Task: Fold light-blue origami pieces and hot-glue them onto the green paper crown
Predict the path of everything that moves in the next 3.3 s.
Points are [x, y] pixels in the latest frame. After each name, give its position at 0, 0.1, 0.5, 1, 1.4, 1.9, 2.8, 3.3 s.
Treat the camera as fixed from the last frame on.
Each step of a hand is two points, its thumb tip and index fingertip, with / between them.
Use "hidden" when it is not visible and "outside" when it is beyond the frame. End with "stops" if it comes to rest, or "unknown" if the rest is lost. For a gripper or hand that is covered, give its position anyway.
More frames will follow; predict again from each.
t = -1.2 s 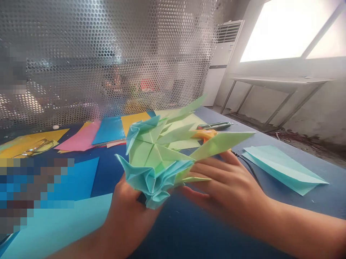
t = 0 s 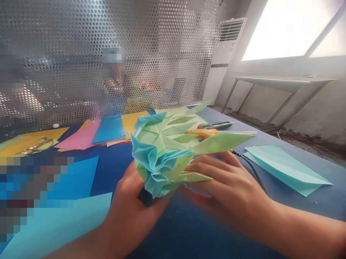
green paper crown with light-blue origami pieces: [167, 150] [167, 150] [166, 152] [167, 153] [168, 151] [168, 149] [143, 140] [142, 139]
yellow hot glue gun: [206, 133] [206, 133] [206, 133] [206, 133] [206, 133] [206, 133] [209, 135] [221, 123]
left hand: [170, 183]/[175, 171] [169, 183]/[173, 169] [167, 184]/[172, 174] [170, 182]/[175, 177] [169, 186]/[171, 178] [174, 188]/[174, 182] [157, 166]/[138, 143] [156, 161]/[134, 140]
right hand: [181, 179]/[183, 186] [181, 179]/[181, 183] [182, 177]/[182, 184] [185, 179]/[182, 184] [183, 179]/[184, 183] [183, 181]/[186, 183] [217, 142]/[222, 139] [222, 135]/[226, 132]

